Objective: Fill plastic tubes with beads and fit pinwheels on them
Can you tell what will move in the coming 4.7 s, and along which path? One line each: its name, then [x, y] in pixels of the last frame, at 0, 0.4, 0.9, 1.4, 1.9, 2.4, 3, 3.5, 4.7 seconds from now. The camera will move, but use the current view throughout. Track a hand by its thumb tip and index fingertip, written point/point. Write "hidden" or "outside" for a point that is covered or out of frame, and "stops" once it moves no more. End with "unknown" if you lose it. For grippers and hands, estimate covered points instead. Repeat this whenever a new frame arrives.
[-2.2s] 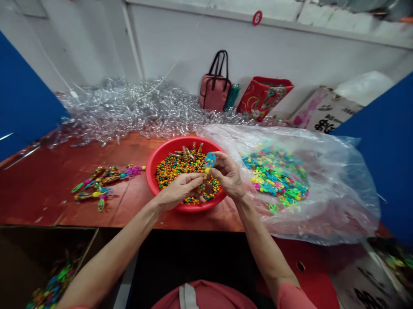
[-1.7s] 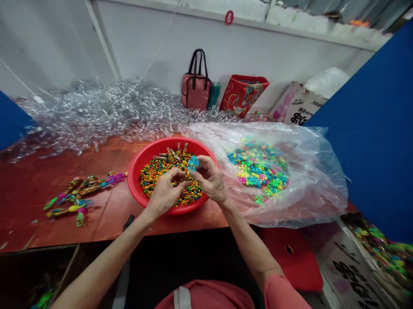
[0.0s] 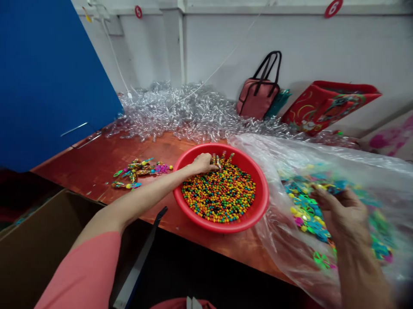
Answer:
blue pinwheel with yellow cap: [321, 189] [280, 163] [249, 162] [290, 168] [274, 177] [250, 172] [247, 176] [251, 177] [251, 191]
clear tube of beads: [215, 160] [226, 159] [228, 191] [225, 188] [231, 189] [233, 191] [228, 191] [232, 192] [233, 213]
left hand: [217, 168]/[213, 166] [227, 166]/[227, 164] [233, 199]/[234, 191] [223, 196]/[224, 191] [242, 196]/[246, 189] [241, 208]/[247, 199] [243, 206]/[235, 195] [239, 201]/[238, 197] [259, 224]/[255, 226]
right hand: [313, 188]/[324, 190] [271, 170]/[269, 167] [244, 175]/[238, 173] [279, 176]/[274, 172] [263, 183]/[261, 177] [246, 183]/[240, 178] [239, 183]/[237, 181] [239, 184]/[241, 170] [252, 211]/[263, 196]

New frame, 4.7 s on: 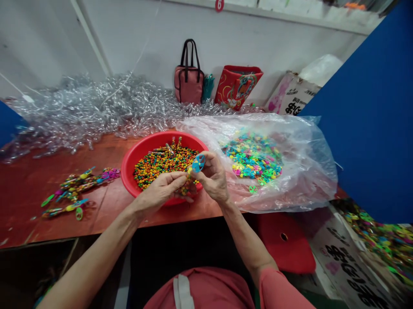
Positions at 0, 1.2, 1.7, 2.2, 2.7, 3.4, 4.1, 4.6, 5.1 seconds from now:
blue pinwheel with yellow cap: [198, 163] [0, 207] stops
clear tube of beads: [187, 185] outside stops
blue pinwheel with yellow cap: hidden [234, 152] [195, 147] [180, 164] [180, 168] [183, 169] [186, 153] [186, 160] [182, 153]
clear tube of beads: [174, 144] [171, 147] [174, 158] [167, 171] [170, 173] [174, 174] [170, 168] [170, 172] [169, 166]
left hand: [194, 179]/[197, 184] [176, 153]/[171, 155] [174, 163]/[181, 159] [167, 174]/[175, 172] [170, 177]/[175, 174] [174, 179]/[180, 175] [169, 173]/[178, 170] [170, 176]/[179, 176] [174, 171]/[176, 172]
right hand: [187, 172]/[195, 160] [232, 155]/[233, 155] [193, 148]/[190, 149] [181, 160]/[178, 164] [179, 166]/[182, 172] [178, 170]/[180, 170] [176, 163]/[175, 160] [175, 167]/[174, 166] [170, 162]/[172, 163]

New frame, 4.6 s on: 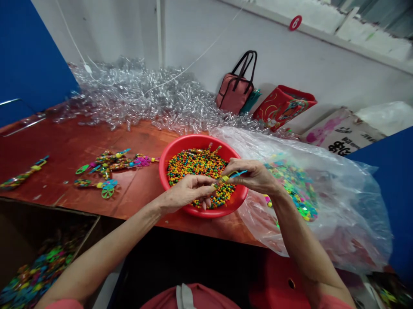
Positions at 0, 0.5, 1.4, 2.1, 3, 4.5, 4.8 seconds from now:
blue pinwheel with yellow cap: [236, 175] [232, 165] [225, 178] [191, 156] [128, 155] stops
clear tube of beads: [217, 183] [215, 175] [208, 183] [172, 165] [126, 172] stops
blue pinwheel with yellow cap: hidden hidden hidden hidden [264, 171] [256, 171] [245, 164]
clear tube of beads: hidden hidden hidden [220, 148] [218, 152] [232, 182] [225, 175]
left hand: [220, 188]/[222, 188] [222, 183]/[219, 184] [225, 189]/[216, 189] [191, 170]/[186, 166] [219, 157]/[217, 157] [242, 190]/[238, 189] [240, 187]/[229, 180]
right hand: [227, 181]/[223, 178] [221, 173]/[220, 174] [220, 182]/[221, 181] [259, 167]/[254, 168] [263, 175]/[259, 174] [253, 180]/[248, 174] [243, 173]/[240, 170]

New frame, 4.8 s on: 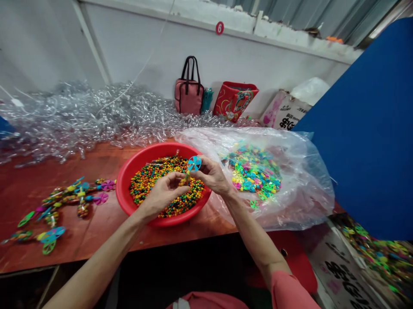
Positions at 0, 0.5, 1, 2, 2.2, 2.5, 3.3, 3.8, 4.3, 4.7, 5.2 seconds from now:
blue pinwheel with yellow cap: [194, 164] [191, 173] [113, 174] [5, 219] outside stops
clear tube of beads: [184, 179] [186, 194] [91, 189] outside stops
pink pinwheel with yellow cap: hidden hidden hidden [236, 167] [232, 161] [201, 165] [190, 162] [182, 165] [178, 177] [191, 159] [184, 169]
clear tube of beads: hidden hidden [172, 155] [176, 149] [184, 160] [189, 181] [176, 180] [176, 185] [173, 189] [176, 183] [171, 186]
left hand: [193, 186]/[187, 183] [185, 192]/[188, 200] [101, 190]/[97, 187] [180, 153]/[178, 152] [187, 168]/[187, 162] [197, 188]/[198, 174] [189, 187]/[188, 171] [189, 190]/[192, 178] [190, 193]/[190, 191] [187, 190]/[192, 180] [187, 191]/[187, 185]
right hand: [190, 173]/[192, 171] [183, 184]/[185, 178] [228, 176]/[226, 177] [238, 167]/[239, 168] [234, 158]/[235, 159] [204, 160]/[205, 160] [193, 162]/[198, 163] [182, 170]/[186, 169] [183, 179]/[174, 181] [186, 166]/[188, 165] [181, 175]/[183, 173]

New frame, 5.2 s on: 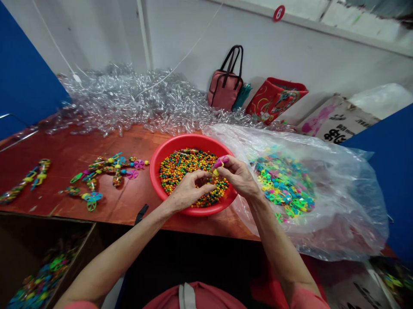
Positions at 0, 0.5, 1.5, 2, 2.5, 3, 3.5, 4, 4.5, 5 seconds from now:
pink pinwheel with yellow cap: [219, 164] [217, 164] [223, 162] [227, 167] [143, 144] hidden hidden hidden hidden hidden
clear tube of beads: [209, 179] [207, 180] [210, 184] [212, 180] [122, 164] hidden hidden hidden hidden hidden
green pinwheel with blue cap: hidden hidden hidden hidden hidden hidden hidden [264, 181] [264, 173] [244, 162]
clear tube of beads: hidden hidden hidden hidden [186, 153] [189, 151] [188, 152] [195, 152] [197, 151] [215, 161]
left hand: [217, 186]/[216, 180] [217, 187]/[208, 180] [220, 178]/[217, 187] [222, 185]/[214, 184] [141, 165]/[137, 158] [180, 150]/[180, 153] [182, 153]/[180, 154] [189, 154]/[193, 152] [192, 155]/[195, 154] [214, 167]/[219, 164]
right hand: [216, 169]/[216, 167] [212, 170]/[213, 168] [217, 168]/[217, 166] [221, 171]/[220, 168] [259, 170]/[258, 170] [271, 173]/[266, 172] [264, 180]/[259, 182] [261, 184]/[257, 180] [255, 174]/[254, 170] [234, 165]/[233, 162]

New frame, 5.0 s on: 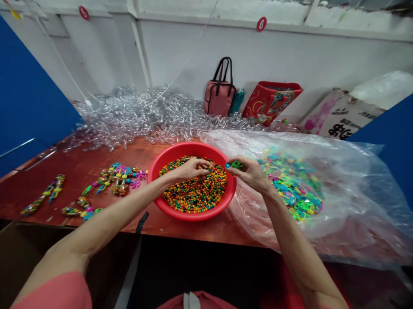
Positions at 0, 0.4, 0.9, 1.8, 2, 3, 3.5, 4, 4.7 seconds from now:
green pinwheel with blue cap: [236, 166] [212, 174] [211, 173] [207, 166] [206, 168] hidden hidden hidden hidden
clear tube of beads: [209, 167] [198, 178] [196, 181] [195, 179] [192, 181] hidden hidden hidden hidden
blue pinwheel with yellow cap: hidden hidden hidden hidden hidden hidden hidden [235, 169] [218, 170]
clear tube of beads: hidden hidden hidden hidden hidden hidden [188, 160] [203, 171] [204, 183]
left hand: [209, 172]/[215, 169] [199, 184]/[206, 183] [198, 186]/[200, 182] [204, 188]/[203, 187] [203, 184]/[195, 180] [153, 164]/[153, 157] [183, 162]/[185, 163] [203, 177]/[203, 176] [208, 191]/[211, 193]
right hand: [226, 169]/[226, 167] [206, 179]/[202, 177] [202, 182]/[200, 174] [199, 177]/[203, 177] [197, 177]/[203, 178] [252, 168]/[257, 172] unknown

